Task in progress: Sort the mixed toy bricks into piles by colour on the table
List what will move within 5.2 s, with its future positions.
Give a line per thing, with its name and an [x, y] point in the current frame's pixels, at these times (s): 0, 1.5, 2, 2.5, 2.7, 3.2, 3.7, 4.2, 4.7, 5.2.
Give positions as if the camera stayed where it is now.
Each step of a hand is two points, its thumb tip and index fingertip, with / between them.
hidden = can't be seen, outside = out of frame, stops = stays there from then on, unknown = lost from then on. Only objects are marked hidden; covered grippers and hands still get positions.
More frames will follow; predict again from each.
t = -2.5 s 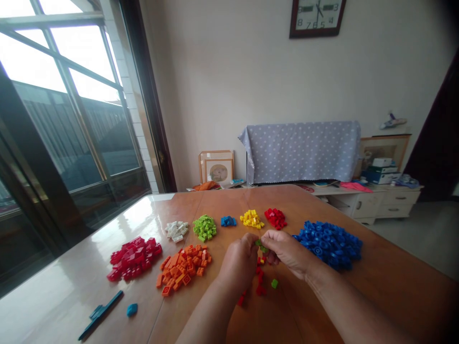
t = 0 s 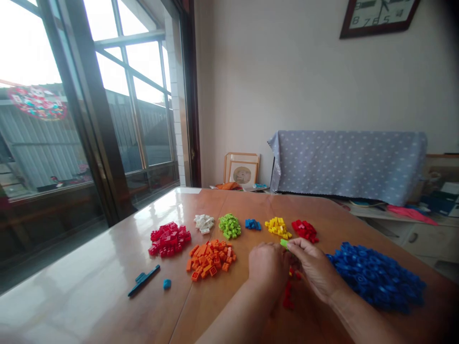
left hand: [288, 255]/[286, 262] [197, 221]/[202, 221] stops
right hand: [288, 244]/[287, 250] [232, 227]/[234, 228] [233, 224]/[236, 226] [236, 218]/[236, 214] [230, 218]/[231, 214] [241, 208]/[241, 209] [295, 240]/[292, 242] [301, 279]/[292, 270] [301, 274]/[295, 270] [298, 269]/[293, 265]

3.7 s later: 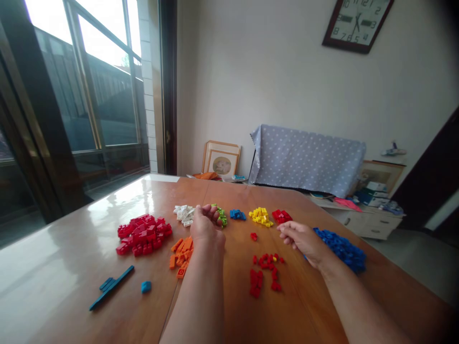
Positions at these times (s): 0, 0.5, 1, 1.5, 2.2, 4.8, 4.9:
right hand: [282, 229]/[278, 231] [286, 263]/[278, 256] [285, 259]/[280, 256] [283, 255]/[278, 252] [296, 218]/[298, 219] unknown

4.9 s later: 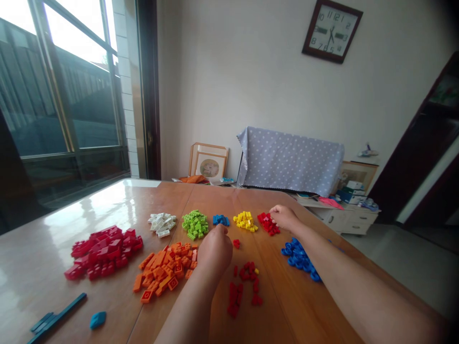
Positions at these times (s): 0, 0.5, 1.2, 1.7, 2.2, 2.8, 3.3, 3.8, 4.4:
red toy brick: [237, 243] [236, 241] [240, 243] [250, 228] [259, 216] [275, 229] hidden hidden hidden
left hand: [223, 237]/[227, 233] [223, 235]/[227, 233] [225, 234]/[229, 236] [229, 233]/[229, 238] stops
right hand: [272, 216]/[269, 216] [237, 248]/[236, 245] [248, 243]/[244, 240] [239, 245]/[239, 242] [260, 226]/[260, 225] [272, 222]/[274, 225] [272, 218]/[274, 218] [277, 221]/[278, 218] [270, 228]/[269, 228]

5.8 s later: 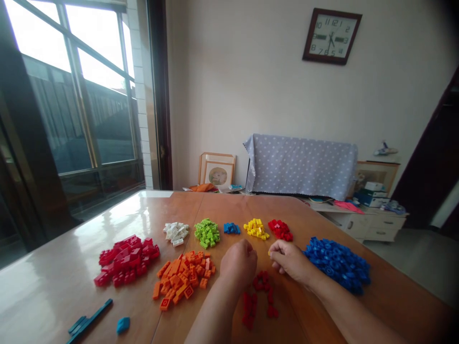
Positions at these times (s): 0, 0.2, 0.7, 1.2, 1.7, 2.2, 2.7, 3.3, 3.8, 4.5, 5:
left hand: [252, 252]/[251, 254] [251, 252]/[251, 254] [250, 249]/[249, 253] [249, 251]/[249, 253] [250, 251]/[249, 253] [249, 247]/[248, 244] [248, 241]/[250, 242] [248, 243]/[251, 241] [250, 243]/[253, 244] [261, 242]/[262, 245] [262, 243]/[264, 247]
right hand: [271, 254]/[271, 254] [269, 243]/[270, 244] [267, 232]/[269, 238] [273, 236]/[272, 238] [262, 230]/[264, 233] [257, 228]/[259, 234] [261, 228]/[261, 233] [267, 232]/[272, 236] [262, 230]/[266, 233] [263, 235]/[266, 238] [265, 238]/[268, 238]

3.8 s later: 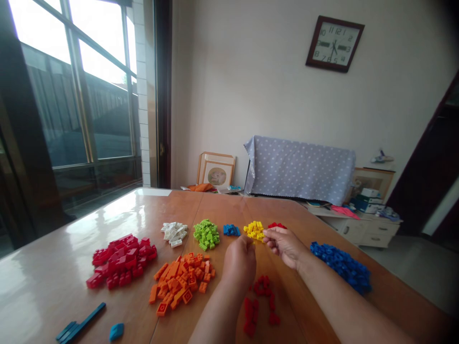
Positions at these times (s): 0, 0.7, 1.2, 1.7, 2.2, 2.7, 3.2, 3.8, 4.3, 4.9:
small yellow toy brick: hidden [262, 240] [266, 241] [260, 245] [271, 245] hidden hidden hidden hidden hidden
left hand: [252, 247]/[254, 247] [263, 246]/[263, 249] [264, 247]/[266, 252] [260, 253]/[266, 256] [248, 244]/[245, 239] [247, 248]/[248, 250] [246, 248]/[249, 250] [246, 249]/[249, 251] [248, 250]/[250, 251] [250, 246]/[251, 250]
right hand: [264, 233]/[267, 236] [265, 239]/[268, 242] [268, 242]/[270, 242] [264, 247]/[264, 245] [273, 241]/[275, 242] [269, 237]/[268, 235] [268, 232]/[267, 230] [274, 239]/[271, 235] [273, 246]/[270, 245] [273, 252]/[270, 253]

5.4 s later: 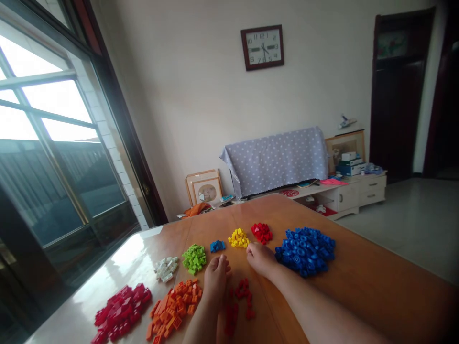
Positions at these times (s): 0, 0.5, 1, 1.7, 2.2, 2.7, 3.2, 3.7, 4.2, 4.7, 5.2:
bunch of small red toy bricks: [240, 300] [243, 295] [245, 286] [246, 276] [244, 280] stops
left hand: [227, 255]/[228, 262] [254, 305]/[238, 279] [252, 277]/[253, 275] [246, 258]/[246, 253] [227, 251]/[229, 250] stops
right hand: [251, 255]/[250, 256] [251, 256]/[249, 257] [255, 257]/[251, 260] [253, 254]/[250, 256] [252, 269]/[244, 265] [249, 263]/[248, 265] [264, 235]/[266, 238] [260, 235]/[261, 239] [251, 270]/[249, 271] [267, 234]/[265, 234] [255, 246]/[252, 246]

